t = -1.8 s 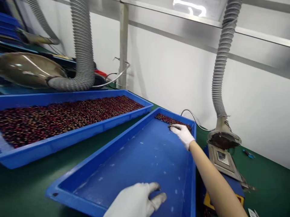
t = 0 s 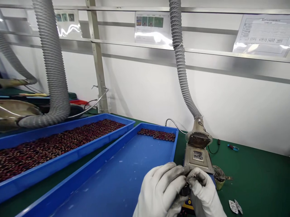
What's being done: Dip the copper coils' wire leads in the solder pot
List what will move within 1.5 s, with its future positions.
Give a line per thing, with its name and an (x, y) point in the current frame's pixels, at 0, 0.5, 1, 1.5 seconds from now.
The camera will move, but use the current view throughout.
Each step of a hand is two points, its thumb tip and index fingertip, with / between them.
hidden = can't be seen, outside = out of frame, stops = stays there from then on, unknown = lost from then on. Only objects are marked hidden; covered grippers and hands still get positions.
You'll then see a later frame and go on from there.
copper wire coil: (185, 189) (182, 186) (179, 184) (178, 189)
left hand: (184, 194)/(185, 181) (174, 187)/(182, 171) (168, 181)/(171, 173) (174, 193)/(179, 178)
right hand: (188, 180)/(187, 182) (181, 185)/(179, 174) (182, 184)/(178, 174) (177, 186)/(177, 175)

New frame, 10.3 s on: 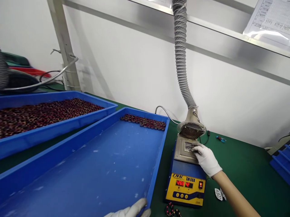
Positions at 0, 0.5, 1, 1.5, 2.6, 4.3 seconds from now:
copper wire coil: (193, 149) (209, 145) (190, 171) outside (134, 131) hidden
right hand: (196, 153)/(191, 151) (207, 147)/(206, 144) (191, 180)/(197, 172) outside (129, 133)/(132, 131) (156, 125)/(149, 129)

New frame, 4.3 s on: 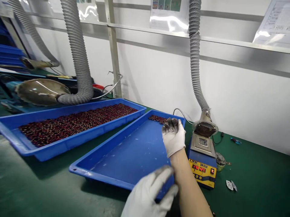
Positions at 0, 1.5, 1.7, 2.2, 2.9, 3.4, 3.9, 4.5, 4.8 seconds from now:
copper wire coil: hidden hidden hidden hidden (196, 150) (191, 152) (194, 156) stops
left hand: (176, 184)/(173, 163) (244, 216)/outside (207, 183)/(205, 171) (184, 188)/(186, 191) (190, 154)/(197, 150) (187, 155)/(194, 145) (192, 162)/(193, 150) (184, 157)/(191, 146) (192, 156)/(195, 152)
right hand: (179, 120)/(175, 122) (265, 165)/(251, 161) (272, 161)/(264, 161) (235, 152)/(226, 150) (201, 148)/(201, 143) (199, 150)/(195, 143) (196, 161)/(195, 153) (195, 152)/(191, 147) (193, 154)/(190, 149)

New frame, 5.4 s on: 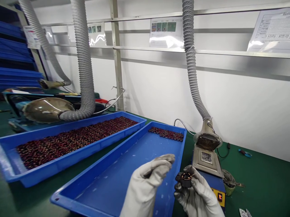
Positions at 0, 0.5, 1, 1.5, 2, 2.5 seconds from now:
copper wire coil: (186, 180) (186, 182) (186, 188) (189, 187) (185, 184) (187, 182)
left hand: (169, 167)/(173, 166) (183, 179)/(185, 177) (181, 181)/(183, 179) (180, 187)/(184, 190) (183, 171)/(184, 167) (171, 172)/(168, 164)
right hand: (191, 181)/(186, 170) (191, 183)/(184, 172) (191, 189)/(184, 174) (193, 185)/(190, 176) (187, 188)/(184, 199) (187, 186)/(185, 198)

